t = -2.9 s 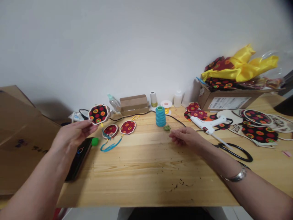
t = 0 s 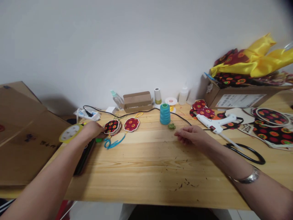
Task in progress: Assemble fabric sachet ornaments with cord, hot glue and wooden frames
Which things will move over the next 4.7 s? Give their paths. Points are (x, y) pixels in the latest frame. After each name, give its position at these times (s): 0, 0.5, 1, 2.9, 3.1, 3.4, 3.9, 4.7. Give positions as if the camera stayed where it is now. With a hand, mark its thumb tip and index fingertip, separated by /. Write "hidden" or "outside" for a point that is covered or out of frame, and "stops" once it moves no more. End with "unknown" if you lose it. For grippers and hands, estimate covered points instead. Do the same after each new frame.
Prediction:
octagonal lattice frame with floral fabric: hidden hidden hidden hidden hidden hidden (216, 133) (166, 136)
thin wooden ring: (272, 116) (272, 116) (272, 116) (272, 116) (272, 116) (258, 123) (223, 139) (187, 146)
right hand: (175, 131)/(176, 137) (176, 131)/(176, 137) (175, 132)/(176, 137) outside (267, 117)/(267, 115) (271, 116)/(264, 116) (236, 129)/(228, 135) (189, 136)/(191, 145)

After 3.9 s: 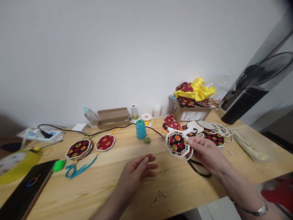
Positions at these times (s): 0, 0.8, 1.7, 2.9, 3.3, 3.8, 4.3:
octagonal lattice frame with floral fabric: (177, 144) (141, 153) (219, 120) hidden hidden hidden hidden
thin wooden ring: (182, 149) (160, 159) (158, 166) (142, 163) (135, 157) stops
fan-shaped wooden frame: hidden hidden hidden (207, 141) (154, 167) (154, 171) (170, 168)
round black floral fabric piece: hidden hidden hidden (206, 138) (152, 161) (142, 160) (139, 169)
left hand: (149, 157)/(153, 156) (135, 154)/(136, 154) (155, 183)/(159, 174) (145, 170)/(146, 174) (140, 162)/(142, 156) (139, 154)/(142, 154) (139, 160)/(141, 165)
right hand: (187, 140)/(185, 145) (160, 150)/(163, 158) (223, 122)/(222, 120) (211, 140)/(211, 140) (156, 161)/(152, 157) (157, 163)/(154, 158) (173, 159)/(168, 157)

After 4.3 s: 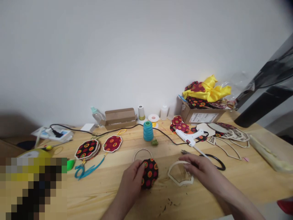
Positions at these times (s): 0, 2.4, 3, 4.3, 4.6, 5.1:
round black floral fabric piece: (148, 173) (154, 173) (156, 174) (126, 158) (135, 160) (137, 161)
stack of wooden cutouts and fabric: (224, 131) (222, 129) (227, 128) (162, 163) (201, 155) (219, 148)
left hand: (147, 163)/(149, 168) (153, 162)/(155, 162) (155, 164)/(158, 164) (118, 155)/(121, 151) (128, 156)/(131, 152) (130, 157)/(133, 152)
right hand: (184, 164)/(178, 162) (231, 134)/(226, 124) (236, 129)/(233, 124) (176, 171)/(166, 164) (217, 167)/(205, 155) (226, 160)/(221, 149)

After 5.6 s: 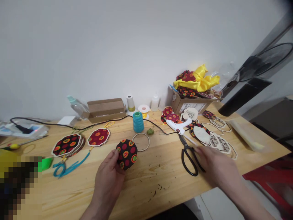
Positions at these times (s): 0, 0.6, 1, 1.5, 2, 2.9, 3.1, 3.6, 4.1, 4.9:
round black floral fabric piece: (126, 154) (128, 154) (135, 156) (141, 162) (142, 163) (118, 157) (127, 159) (132, 160) (133, 163) (121, 157)
scalloped wooden lattice frame: hidden hidden (211, 141) (208, 140) (149, 165) (124, 157) (133, 159) (137, 161) (139, 165) (126, 157)
scalloped wooden backing board: hidden hidden hidden hidden hidden hidden (212, 123) (217, 124) (216, 121) (147, 164)
octagonal wooden backing board: hidden hidden hidden hidden hidden hidden hidden (219, 133) (221, 139) (168, 162)
left hand: (119, 151)/(123, 145) (121, 151)/(124, 146) (128, 152)/(130, 149) (140, 159)/(141, 152) (138, 155)/(143, 154) (120, 155)/(119, 148) (129, 156)/(128, 150) (134, 157)/(134, 151) (136, 158)/(137, 153) (122, 154)/(124, 150)
right hand: (199, 149)/(199, 149) (207, 140)/(213, 140) (221, 134)/(217, 135) (214, 144)/(214, 147) (156, 155)/(158, 164) (214, 142)/(212, 144) (219, 135)/(216, 137) (228, 125)/(225, 125) (228, 122)/(223, 124) (171, 152)/(167, 146)

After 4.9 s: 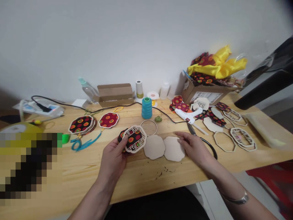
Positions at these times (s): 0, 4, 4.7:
scalloped wooden lattice frame: (135, 139) hidden (139, 145)
scalloped wooden backing board: (154, 147) (229, 99) (237, 115)
octagonal wooden backing board: (174, 149) (228, 132) (228, 132)
right hand: (179, 139)/(174, 134) (240, 100)/(234, 99) (211, 111)/(214, 111)

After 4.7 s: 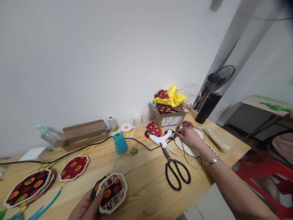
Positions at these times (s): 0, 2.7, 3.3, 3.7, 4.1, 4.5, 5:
round black floral fabric piece: (107, 191) (110, 197) (103, 193) (105, 190) (107, 191) (121, 197) (125, 199)
scalloped wooden lattice frame: (113, 193) (115, 197) (109, 191) (111, 189) (112, 190) (126, 199) (130, 200)
scalloped wooden backing board: (197, 133) (199, 142) (123, 209) (126, 201) stops
black scissors: (175, 170) (175, 170) (175, 170) (174, 168) (183, 163) (180, 166) (180, 166)
left hand: (106, 188)/(109, 178) (107, 190)/(113, 184) (96, 189)/(104, 181) (100, 188)/(105, 179) (103, 187)/(106, 178) (117, 195)/(121, 183) (118, 193)/(125, 183)
right hand: (179, 133)/(182, 132) (192, 145)/(200, 134) (131, 214)/(124, 195) (160, 182)/(154, 176) (180, 175)/(172, 167) (138, 191)/(139, 175) (132, 189)/(130, 189)

